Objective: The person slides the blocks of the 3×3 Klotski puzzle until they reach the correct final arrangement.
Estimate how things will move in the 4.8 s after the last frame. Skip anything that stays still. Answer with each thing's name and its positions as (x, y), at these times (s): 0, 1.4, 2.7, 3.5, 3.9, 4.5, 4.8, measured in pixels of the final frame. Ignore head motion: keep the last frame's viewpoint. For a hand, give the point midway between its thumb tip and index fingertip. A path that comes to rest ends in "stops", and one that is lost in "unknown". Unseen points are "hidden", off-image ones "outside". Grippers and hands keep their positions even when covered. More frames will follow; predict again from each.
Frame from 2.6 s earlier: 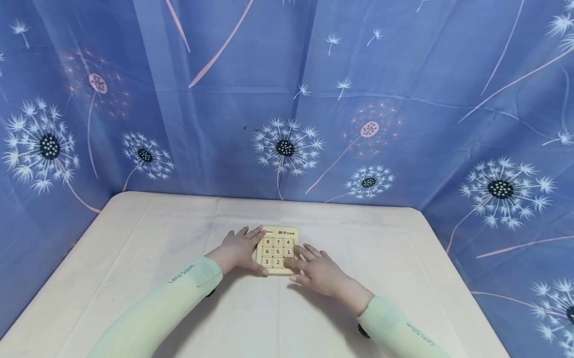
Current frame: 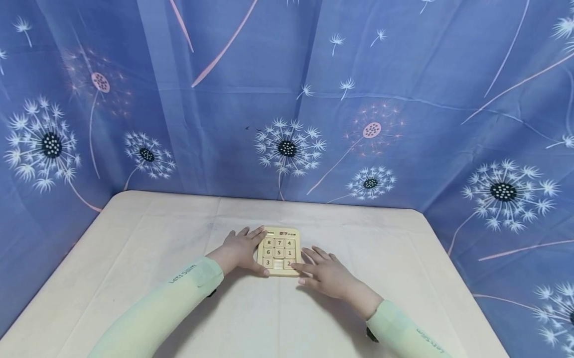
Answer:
right hand: (299, 273) (292, 269) (277, 275) (284, 274) (287, 274) unknown

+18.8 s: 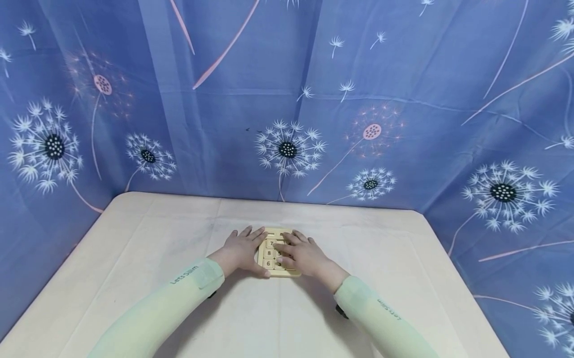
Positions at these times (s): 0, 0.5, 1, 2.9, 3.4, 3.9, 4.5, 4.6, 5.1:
right hand: (278, 253) (276, 253) (276, 252) (299, 252) (295, 252) (292, 252) (289, 252) stops

